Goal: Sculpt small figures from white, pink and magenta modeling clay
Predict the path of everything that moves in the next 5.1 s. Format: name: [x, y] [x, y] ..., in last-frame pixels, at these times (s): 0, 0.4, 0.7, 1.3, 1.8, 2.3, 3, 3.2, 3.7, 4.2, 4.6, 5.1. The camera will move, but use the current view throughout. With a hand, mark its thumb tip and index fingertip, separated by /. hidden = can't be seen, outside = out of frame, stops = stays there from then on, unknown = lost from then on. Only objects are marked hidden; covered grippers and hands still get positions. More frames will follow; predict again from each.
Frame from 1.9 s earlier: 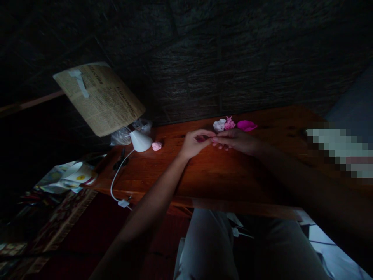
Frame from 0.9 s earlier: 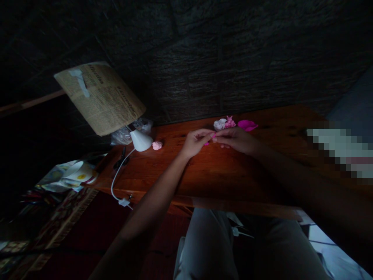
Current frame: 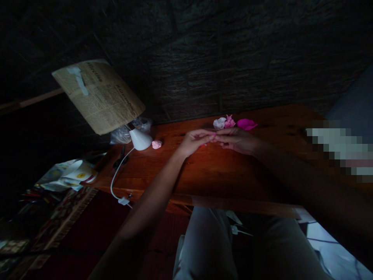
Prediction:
left hand: [214, 138]/[216, 135] [214, 140]/[216, 138] [215, 140]/[217, 136] [215, 137]/[215, 133] [212, 133]/[212, 132] [215, 139]/[214, 133] [215, 140]/[216, 137] [215, 141]/[214, 140] [218, 142]/[216, 138] [217, 142]/[210, 143] [218, 143]/[209, 144] [217, 138]/[218, 137]

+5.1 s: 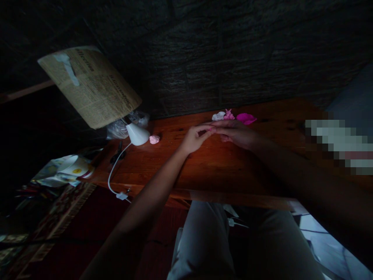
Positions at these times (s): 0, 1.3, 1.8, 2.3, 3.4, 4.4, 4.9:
left hand: [215, 133]/[217, 132] [214, 132]/[215, 132] [217, 135]/[209, 137] [217, 134]/[216, 137] [219, 137]/[215, 137] [216, 133]/[215, 132] [216, 135]/[213, 135]

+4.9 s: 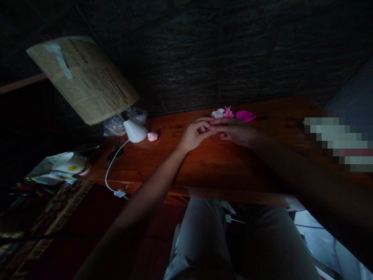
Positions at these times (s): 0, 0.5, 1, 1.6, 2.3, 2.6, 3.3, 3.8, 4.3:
left hand: [215, 132]/[211, 132] [216, 132]/[213, 132] [217, 133]/[207, 135] [216, 133]/[220, 135] [217, 133]/[213, 133] [215, 131]/[217, 130] [215, 130]/[215, 130] [215, 128]/[215, 128] [213, 124]/[212, 123]

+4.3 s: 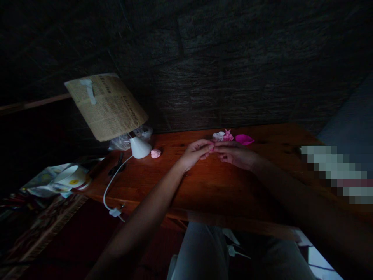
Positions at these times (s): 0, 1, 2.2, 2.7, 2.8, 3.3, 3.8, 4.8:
right hand: [213, 151]/[212, 147] [213, 154]/[211, 156] [211, 155]/[210, 155] stops

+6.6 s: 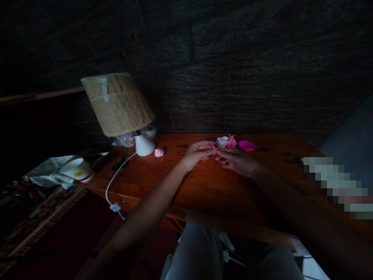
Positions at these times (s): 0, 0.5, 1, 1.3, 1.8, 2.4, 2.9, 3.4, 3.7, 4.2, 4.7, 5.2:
small pink clay piece: [214, 147] [211, 148] [213, 148] [214, 149] [214, 150] [216, 147] [217, 147] [216, 148] [215, 148] [215, 148] [198, 141] [201, 137]
magenta clay lump: [206, 158] [206, 158] [206, 158] [206, 158] [206, 158] [206, 158] [206, 158] [206, 158] [206, 158] [206, 158] [206, 158] [199, 155]
left hand: [217, 152]/[216, 144] [217, 153]/[216, 144] [217, 151]/[218, 142] [217, 151]/[220, 141] [216, 150]/[220, 141] [215, 148]/[218, 141] [216, 150]/[217, 141] [216, 149]/[215, 141] [216, 148]/[215, 140] [216, 150]/[217, 141] [200, 142]/[199, 133] [203, 138]/[202, 134]
right hand: [216, 152]/[214, 153] [217, 154]/[214, 154] [217, 153]/[214, 153] [216, 154]/[213, 153] [216, 155]/[214, 154] [217, 152]/[216, 153] [217, 150]/[217, 151] [217, 151]/[216, 152] [216, 153]/[213, 152] [216, 154]/[213, 154] [214, 154]/[211, 156] [204, 158]/[204, 158]

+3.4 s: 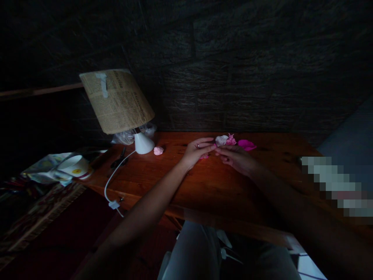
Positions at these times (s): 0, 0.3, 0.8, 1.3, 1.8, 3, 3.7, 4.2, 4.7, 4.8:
small pink clay piece: [216, 146] [215, 146] [215, 147] [198, 140] [201, 135] [209, 138] [213, 145] [203, 140] [208, 147] [209, 145]
magenta clay lump: [205, 156] [205, 156] [205, 156] [205, 156] [198, 153] [201, 157] [207, 152] [199, 148] [202, 153] [202, 153]
left hand: [216, 148]/[214, 139] [215, 147]/[215, 139] [216, 149]/[217, 140] [200, 140]/[199, 131] [203, 136]/[201, 132] [206, 139]/[208, 138] [212, 144]/[214, 149] [201, 139]/[202, 146] [206, 147]/[209, 149] [206, 146]/[209, 147]
right hand: [216, 150]/[216, 151] [216, 151]/[213, 151] [216, 152]/[213, 153] [213, 152]/[211, 154] [203, 156]/[204, 157] [207, 159]/[204, 159] [211, 156]/[207, 155] [211, 151]/[209, 150] [213, 147]/[210, 147] [213, 147]/[210, 146]

